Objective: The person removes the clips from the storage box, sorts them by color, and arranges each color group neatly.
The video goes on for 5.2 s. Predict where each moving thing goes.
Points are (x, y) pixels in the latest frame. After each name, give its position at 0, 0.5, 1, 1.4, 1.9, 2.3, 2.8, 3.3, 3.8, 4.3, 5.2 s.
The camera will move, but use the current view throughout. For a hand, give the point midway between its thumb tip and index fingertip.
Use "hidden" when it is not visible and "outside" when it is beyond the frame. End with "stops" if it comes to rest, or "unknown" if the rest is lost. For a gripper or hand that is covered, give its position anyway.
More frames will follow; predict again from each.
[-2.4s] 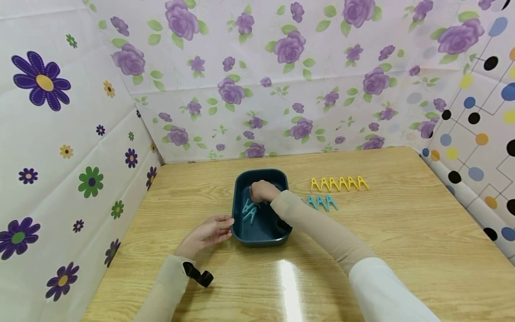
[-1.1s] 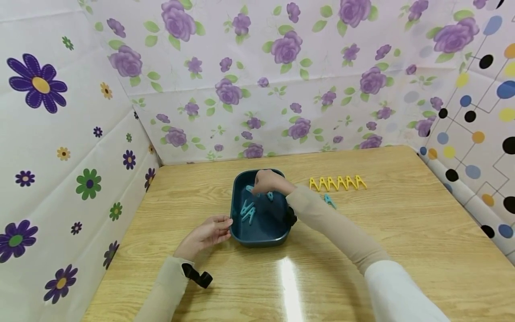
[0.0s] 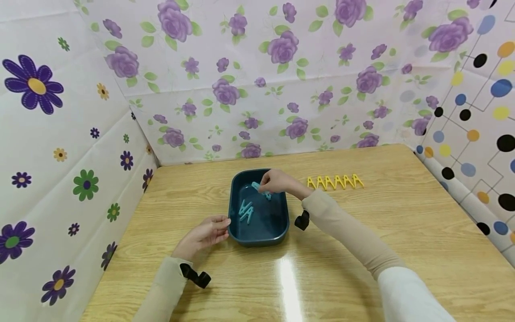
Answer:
teal plastic clothespin: (258, 188) (261, 184) (268, 179) (276, 174) (281, 175) (289, 174) (297, 176) (305, 179) (310, 183) (315, 184) (329, 189)
right hand: (257, 190) (260, 185) (267, 181) (274, 177) (279, 177) (286, 177) (295, 179) (302, 181) (308, 185) (312, 188) (326, 192)

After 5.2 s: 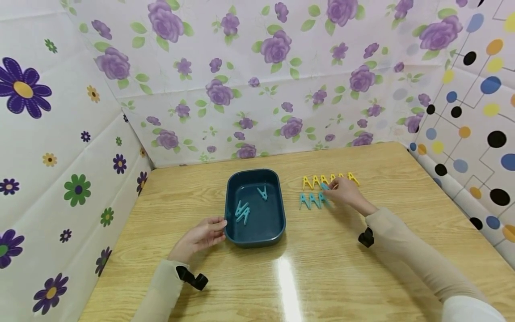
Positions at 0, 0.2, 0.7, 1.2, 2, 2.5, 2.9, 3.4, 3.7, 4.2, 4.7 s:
teal plastic clothespin: (325, 188) (327, 190) (331, 195) (331, 197) stops
right hand: (321, 191) (323, 194) (329, 199) (330, 198) (330, 198) (325, 192) (318, 186) (309, 184) (302, 182) (292, 179) (281, 175)

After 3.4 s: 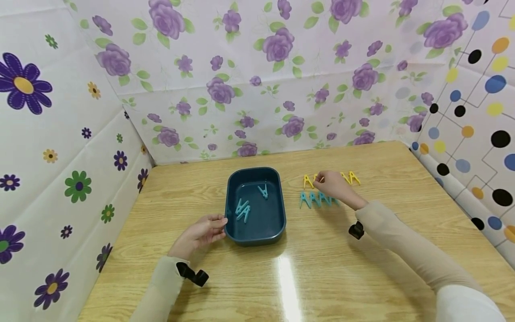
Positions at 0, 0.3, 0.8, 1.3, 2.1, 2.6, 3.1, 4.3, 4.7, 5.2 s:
right hand: (310, 183) (303, 181) (293, 178) (282, 173) (266, 176) (257, 180) (256, 176) (253, 183) stops

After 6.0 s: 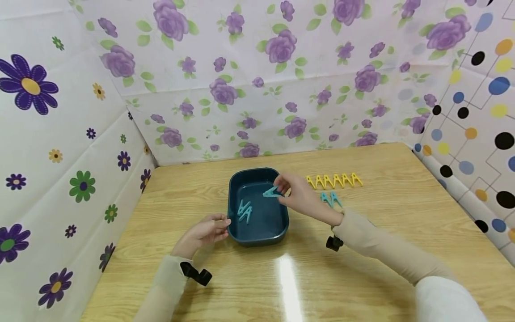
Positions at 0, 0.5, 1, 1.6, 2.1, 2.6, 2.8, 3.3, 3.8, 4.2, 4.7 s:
teal plastic clothespin: (272, 192) (287, 193) (303, 191) (324, 187) (330, 192) (338, 193) (343, 193) (348, 195) (348, 196) (347, 197) (344, 197)
right hand: (274, 191) (290, 195) (304, 194) (323, 191) (328, 194) (336, 193) (340, 194) (344, 196) (345, 199) (347, 200) (339, 202)

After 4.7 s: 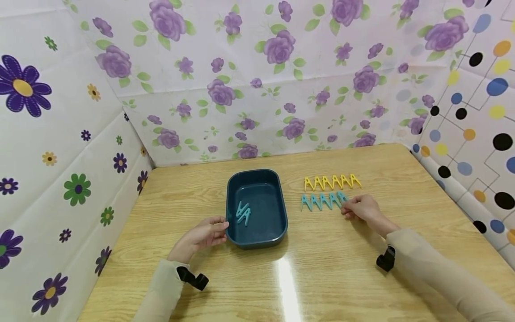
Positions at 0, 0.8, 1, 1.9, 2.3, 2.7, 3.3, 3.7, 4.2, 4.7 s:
right hand: (338, 203) (338, 206) (337, 207) (330, 197) (315, 195) (302, 193) (284, 193) (275, 192) (268, 191) (257, 196)

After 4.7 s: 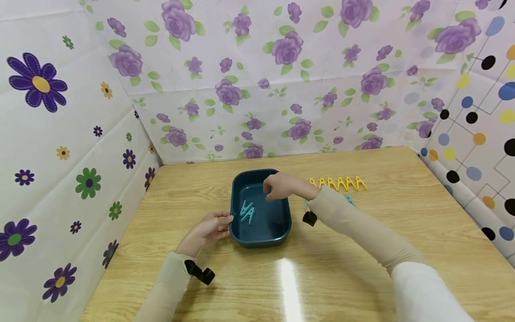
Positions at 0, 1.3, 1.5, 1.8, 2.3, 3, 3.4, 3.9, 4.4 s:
teal plastic clothespin: (245, 208) (249, 208) (250, 205) (249, 194) (265, 185) (313, 194) (334, 200) (361, 200) (359, 201)
right hand: (262, 195) (253, 204) (254, 202) (254, 196) (266, 188) (309, 198) (329, 204) (356, 203) (358, 201)

